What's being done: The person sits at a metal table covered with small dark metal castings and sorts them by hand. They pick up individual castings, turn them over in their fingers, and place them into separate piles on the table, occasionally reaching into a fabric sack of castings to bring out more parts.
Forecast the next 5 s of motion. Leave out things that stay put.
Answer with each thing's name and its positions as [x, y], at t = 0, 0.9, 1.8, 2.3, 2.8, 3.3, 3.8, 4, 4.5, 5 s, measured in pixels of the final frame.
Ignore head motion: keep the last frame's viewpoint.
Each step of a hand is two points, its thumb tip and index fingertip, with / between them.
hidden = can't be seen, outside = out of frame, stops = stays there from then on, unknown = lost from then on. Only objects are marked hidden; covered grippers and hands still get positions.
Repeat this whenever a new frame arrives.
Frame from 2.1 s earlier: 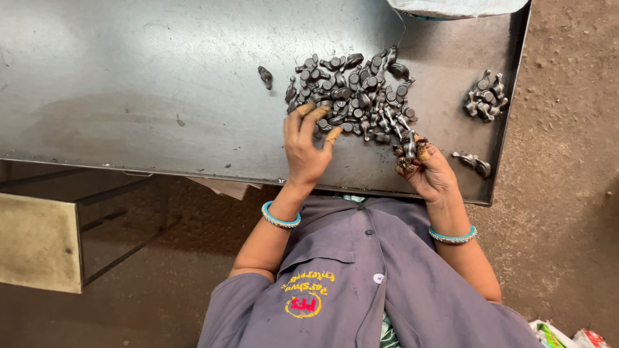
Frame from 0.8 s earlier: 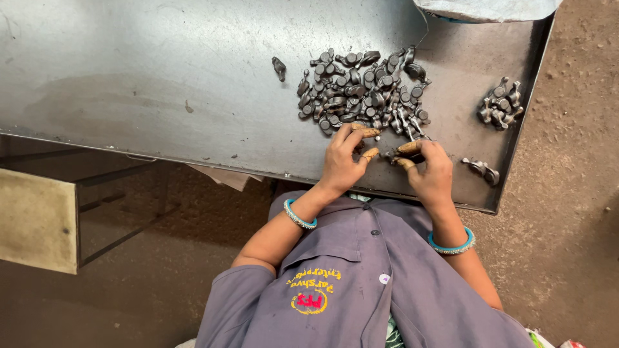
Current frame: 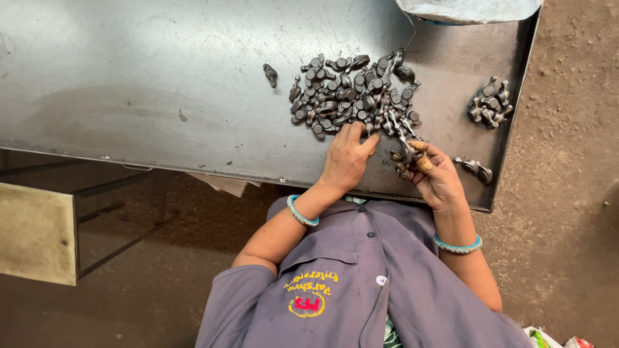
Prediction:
dark metal casting: hidden [377, 143] [426, 109] hidden hidden hidden hidden hidden hidden hidden
dark metal casting: hidden hidden [380, 149] [385, 151] [388, 154] [413, 122] hidden hidden hidden hidden
dark metal casting: hidden hidden hidden hidden hidden hidden [400, 139] [397, 156] [420, 116] hidden
left hand: [372, 148]/[377, 137] [361, 124]/[365, 118] [359, 143]/[357, 139] [372, 161]/[361, 137] [376, 155]/[375, 149] [368, 154]/[364, 141] [353, 151]/[353, 126] [353, 149]/[353, 126] stops
right hand: [421, 159]/[413, 146] [393, 151]/[401, 130] [433, 121]/[451, 112] [392, 150]/[400, 138] [401, 153]/[404, 141] [423, 123]/[434, 117] [396, 147]/[408, 138] [406, 149]/[411, 142] [434, 109]/[450, 93] [405, 135]/[417, 122]

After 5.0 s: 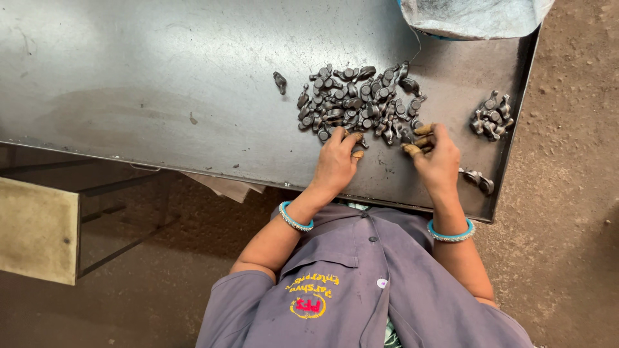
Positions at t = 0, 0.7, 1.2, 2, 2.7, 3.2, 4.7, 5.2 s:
dark metal casting: [410, 138] [390, 158] [447, 62] hidden hidden hidden hidden hidden
dark metal casting: hidden hidden hidden hidden outside [444, 68] hidden hidden
left hand: [361, 155]/[360, 137] [377, 164]/[387, 147] [383, 180]/[382, 162] [386, 187]/[393, 171] [387, 183]/[393, 168] [381, 183]/[384, 168] [379, 179]/[384, 165] [386, 180]/[390, 167]
right hand: [408, 146]/[420, 133] [410, 154]/[408, 147] [453, 69]/[473, 51] outside outside [453, 71]/[467, 64] [436, 4]/outside [451, 6]/outside

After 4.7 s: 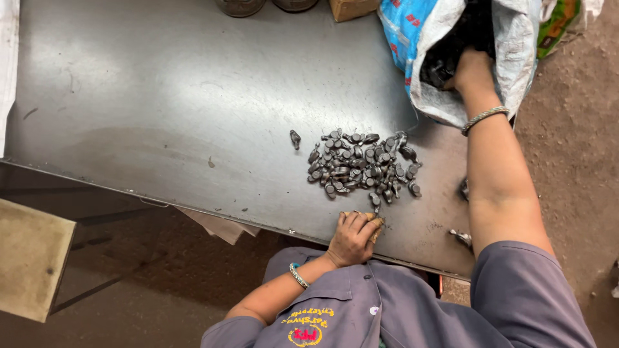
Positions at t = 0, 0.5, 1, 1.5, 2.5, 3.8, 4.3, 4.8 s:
dark metal casting: [295, 139] [295, 139] [295, 139] [295, 139] [291, 137] [306, 144] stops
dark metal casting: hidden hidden [456, 85] [453, 102] hidden hidden hidden hidden
dark metal casting: hidden hidden hidden hidden [412, 186] [412, 199] hidden hidden
left hand: [376, 233]/[381, 220] [382, 235]/[387, 222] [381, 238]/[387, 223] [382, 235]/[386, 223] [301, 139]/[284, 122] [314, 154]/[304, 138] [348, 186]/[340, 168] [366, 211]/[367, 194]
right hand: [430, 86]/[460, 44] [442, 89]/[456, 52] [443, 91]/[454, 59] [441, 104]/[450, 93] [404, 192]/[419, 180] [390, 201]/[399, 178] [384, 214]/[396, 205] [401, 221]/[394, 211]

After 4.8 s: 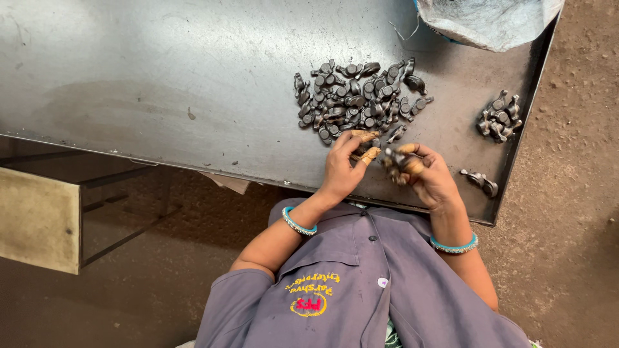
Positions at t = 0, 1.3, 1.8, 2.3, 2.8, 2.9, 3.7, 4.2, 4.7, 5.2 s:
dark metal casting: [372, 145] [389, 157] hidden hidden hidden hidden hidden hidden hidden hidden
dark metal casting: hidden hidden [372, 141] [389, 148] [386, 158] [379, 159] hidden hidden hidden hidden
dark metal casting: hidden hidden hidden hidden hidden hidden hidden [389, 116] [383, 137] [399, 155]
left hand: [370, 154]/[370, 136] [375, 149]/[378, 142] [353, 134]/[355, 123] [383, 164]/[380, 141] [373, 154]/[375, 149] [369, 152]/[371, 146] [360, 141]/[358, 129] [351, 147]/[343, 121] [349, 146]/[345, 117] [352, 142]/[346, 119]
right hand: [407, 162]/[401, 152] [401, 157]/[395, 151] [364, 150]/[384, 131] [400, 148]/[403, 133] [396, 150]/[393, 149] [391, 155]/[395, 151] [388, 144]/[401, 134] [407, 140]/[412, 129] [386, 144]/[392, 128] [410, 159]/[405, 144]

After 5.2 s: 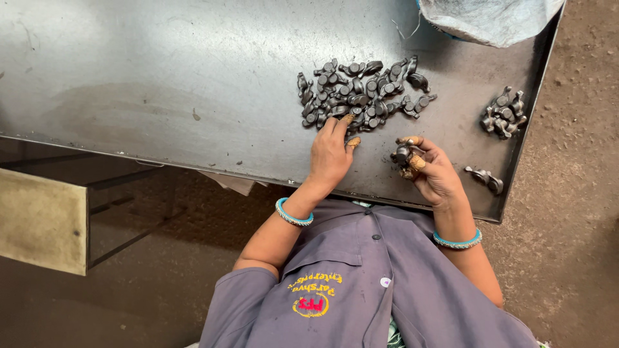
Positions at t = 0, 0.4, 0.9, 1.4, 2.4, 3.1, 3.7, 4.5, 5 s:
dark metal casting: [402, 154] [407, 123] hidden hidden hidden hidden hidden hidden hidden
dark metal casting: hidden hidden [396, 131] [409, 148] hidden hidden hidden hidden hidden
dark metal casting: hidden hidden hidden [395, 142] [402, 157] [428, 116] hidden hidden hidden
dark metal casting: hidden hidden hidden [388, 141] [388, 141] [388, 141] [399, 156] hidden hidden
dark metal casting: hidden hidden hidden hidden hidden hidden hidden [370, 142] [384, 138]
left hand: [356, 141]/[349, 119] [354, 140]/[349, 118] [361, 143]/[356, 125] [369, 155]/[366, 140] [366, 153]/[364, 139] [368, 156]/[367, 135] [381, 158]/[386, 142] [345, 146]/[335, 128] [362, 157]/[358, 140]
right hand: [414, 158]/[409, 143] [414, 123]/[417, 109] [384, 141]/[399, 124] [412, 154]/[423, 138] [403, 161]/[412, 146] [415, 132]/[431, 111] [414, 154]/[408, 147] [365, 154]/[379, 131] [400, 151]/[408, 137]

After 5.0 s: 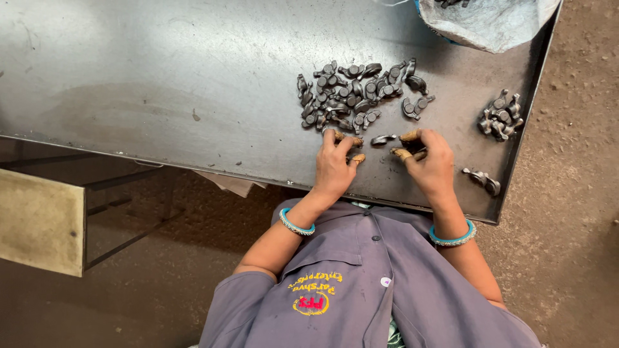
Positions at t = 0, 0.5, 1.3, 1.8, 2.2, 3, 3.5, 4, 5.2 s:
dark metal casting: [383, 140] [395, 138] [398, 163] hidden hidden hidden hidden hidden hidden
dark metal casting: [409, 109] [409, 109] [409, 109] [403, 113] [420, 134] hidden hidden hidden hidden
dark metal casting: [423, 102] [423, 102] [423, 102] [423, 102] [423, 102] [423, 105] [429, 136] [412, 143] hidden
dark metal casting: hidden hidden hidden hidden hidden hidden hidden [377, 147] [419, 141]
left hand: [361, 159]/[357, 142] [360, 161]/[360, 142] [371, 161]/[370, 150] [338, 152]/[330, 130] [360, 155]/[354, 133] [359, 152]/[357, 134] [365, 149]/[361, 132] [376, 157]/[376, 138] [370, 163]/[366, 120]
right hand: [398, 153]/[407, 139] [390, 147]/[396, 131] [398, 155]/[403, 147] [396, 122]/[407, 110] [434, 140]/[430, 128] [406, 112]/[432, 96] [439, 139]/[438, 126] [418, 146]/[418, 129] [430, 142]/[423, 133]

